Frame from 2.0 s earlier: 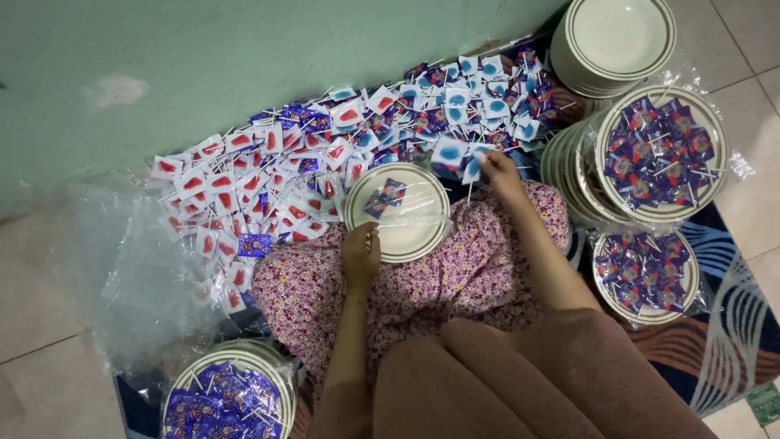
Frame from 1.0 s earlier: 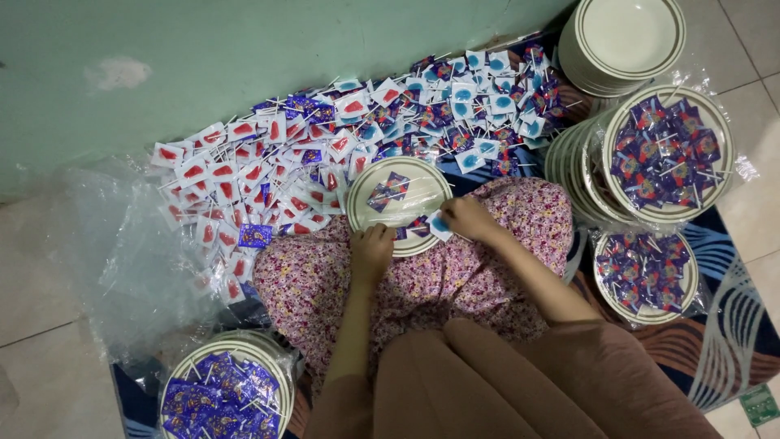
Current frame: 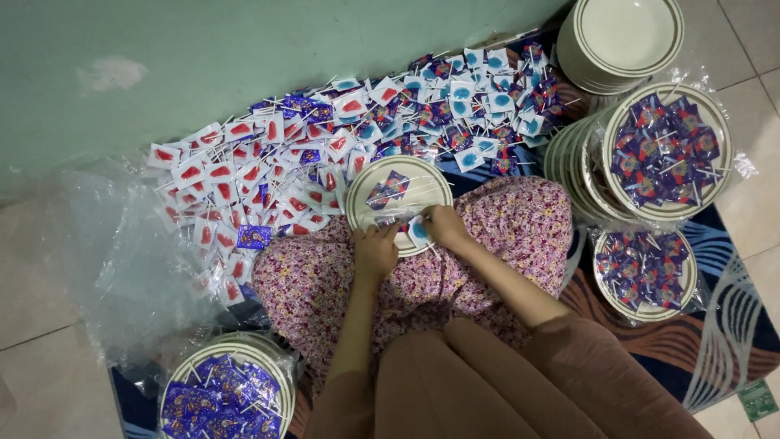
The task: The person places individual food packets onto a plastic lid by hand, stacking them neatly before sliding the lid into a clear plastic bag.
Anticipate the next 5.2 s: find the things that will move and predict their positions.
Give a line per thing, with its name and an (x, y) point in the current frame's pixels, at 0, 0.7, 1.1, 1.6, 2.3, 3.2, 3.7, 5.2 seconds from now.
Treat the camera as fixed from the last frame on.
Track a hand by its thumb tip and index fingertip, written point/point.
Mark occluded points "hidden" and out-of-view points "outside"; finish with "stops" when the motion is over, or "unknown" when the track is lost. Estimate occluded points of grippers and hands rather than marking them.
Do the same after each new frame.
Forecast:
bunch of blue lollipop packets: (412, 228) (398, 227) (394, 219) (395, 203) (396, 196) (396, 196) (396, 196) hidden
blue lollipop packet: (469, 159) (469, 159) (469, 159) (469, 159) (469, 159) (468, 168) (422, 215) (399, 221)
left hand: (393, 245)/(397, 224) (393, 242)/(394, 227) (391, 242)/(392, 224) (388, 241)/(390, 226) (387, 236)/(387, 230) (382, 235)/(387, 230) (377, 232)/(384, 225) (389, 239)/(383, 224)
right hand: (421, 223)/(418, 219) (411, 235)/(410, 233) (404, 244)/(405, 236) (392, 235)/(394, 219) (434, 198)/(425, 195) (469, 171)/(475, 159) (431, 223)/(428, 219) (407, 236)/(408, 218)

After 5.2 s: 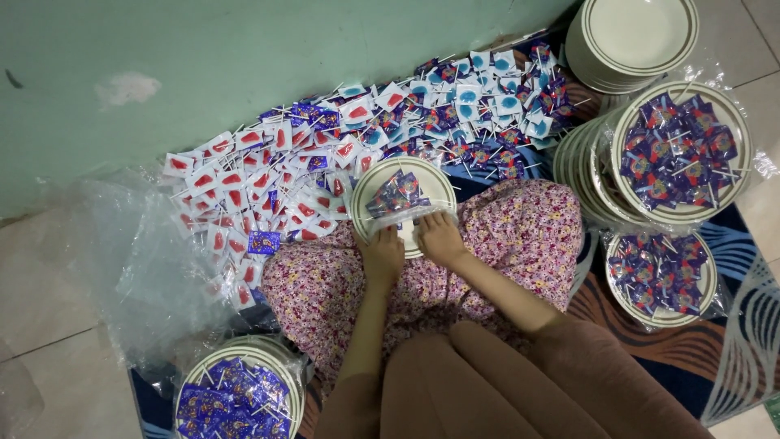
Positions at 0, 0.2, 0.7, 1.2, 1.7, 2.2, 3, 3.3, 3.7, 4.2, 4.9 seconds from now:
right hand: (418, 237)/(419, 219) (432, 226)/(424, 221) (496, 194)/(506, 144) (493, 185)/(486, 158) (482, 188)/(495, 147) (487, 167)/(485, 145) (487, 165)/(498, 145) (494, 165)/(505, 148) (474, 175)/(496, 146) (511, 157)/(515, 147) (518, 146)/(515, 148)

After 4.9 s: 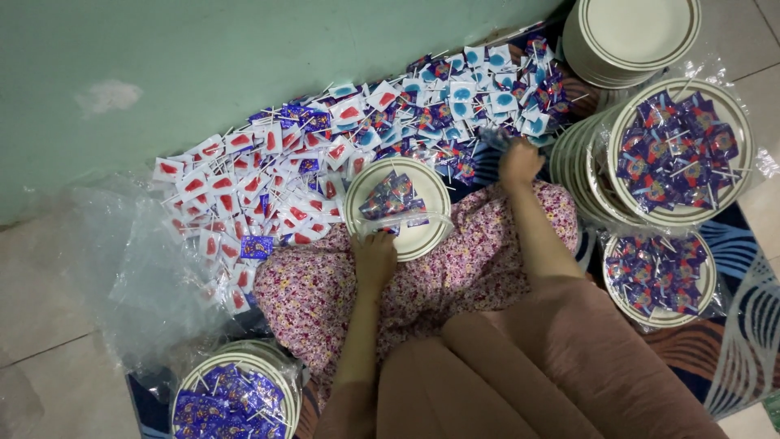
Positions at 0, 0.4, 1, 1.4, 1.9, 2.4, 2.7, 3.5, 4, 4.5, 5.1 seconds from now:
bunch of purple and blue lollipop packets: (496, 140) (464, 166) (396, 227) (393, 214) hidden hidden hidden hidden hidden hidden hidden
purple lollipop packets: hidden hidden hidden (483, 153) (481, 159) (471, 155) (461, 163) (404, 230) (402, 221) (403, 208) hidden
right hand: (515, 146)/(512, 148) (474, 172)/(472, 169) (403, 250)/(402, 248) (459, 176)/(454, 173) (458, 193)/(471, 154) (477, 175)/(474, 156) (473, 170)/(470, 157) (412, 245)/(403, 231) (403, 249)/(406, 224) (431, 211)/(430, 206) (466, 148)/(468, 119)

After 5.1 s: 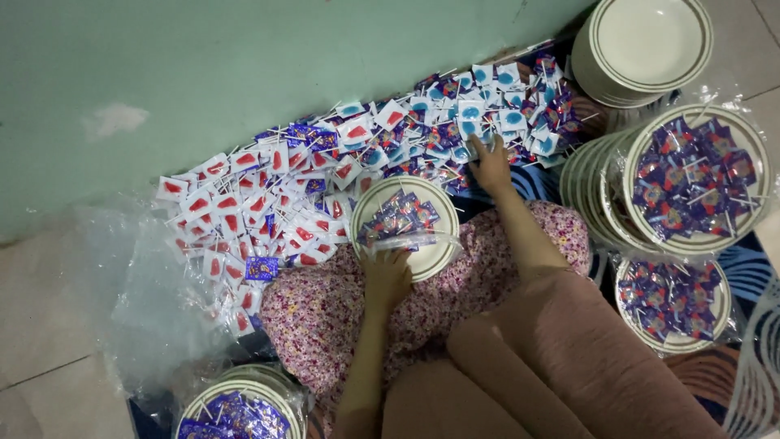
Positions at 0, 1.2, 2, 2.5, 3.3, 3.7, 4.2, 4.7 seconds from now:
bunch of purple and blue lollipop packets: (475, 144) (484, 182) (482, 174) (459, 218) (409, 252) (408, 256) (417, 266) (414, 251)
right hand: (471, 164)/(472, 135) (495, 186)/(493, 173) (477, 199)/(475, 191) (470, 215)/(465, 212) (429, 270)/(425, 268) (426, 272)/(416, 263) (426, 268)/(419, 256) (419, 264)/(422, 248)

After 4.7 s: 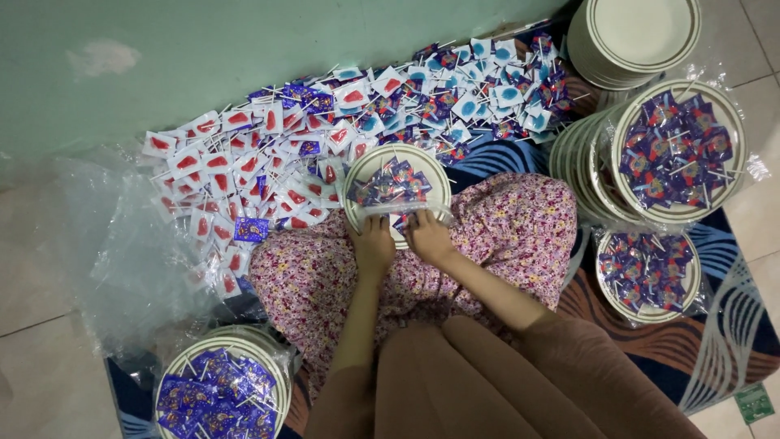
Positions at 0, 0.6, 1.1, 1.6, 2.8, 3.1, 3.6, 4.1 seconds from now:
bunch of purple lollipop packets: hidden hidden hidden (447, 140) (463, 152) (469, 149) (403, 219) (402, 233)
right hand: (407, 236)/(410, 221) (434, 176)/(427, 179) (421, 138)/(429, 93) (440, 146)/(443, 132) (462, 183)/(465, 163) (483, 151)/(483, 148) (413, 234)/(410, 231) (408, 241)/(405, 236)

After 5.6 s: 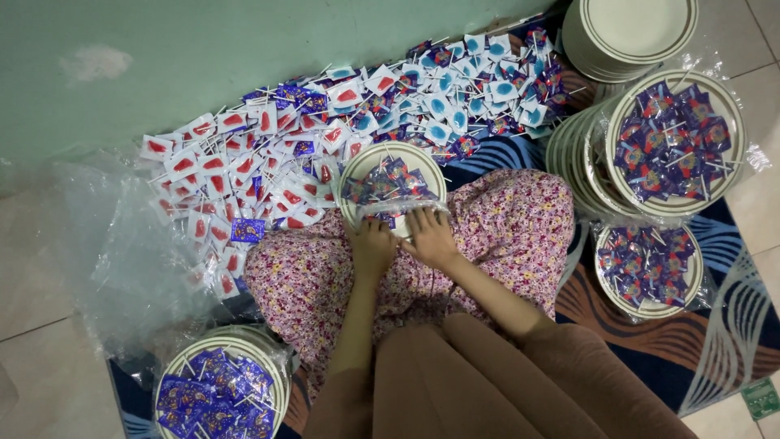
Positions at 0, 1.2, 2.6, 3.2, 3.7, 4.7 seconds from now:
bunch of purple lollipop packets: (392, 217) (392, 197) hidden hidden hidden hidden
bunch of purple lollipop packets: (461, 149) (457, 147) (467, 138) (462, 168) (420, 191) (407, 210)
left hand: (390, 234)/(385, 228) (391, 227)/(387, 213) (385, 225)/(388, 210) (386, 225)/(387, 210) (402, 228)/(393, 214) (400, 230)/(396, 234)
right hand: (397, 242)/(408, 214) (456, 159)/(458, 145) (466, 139)/(469, 130) (471, 153)/(474, 144) (428, 190)/(435, 182) (413, 212)/(403, 197)

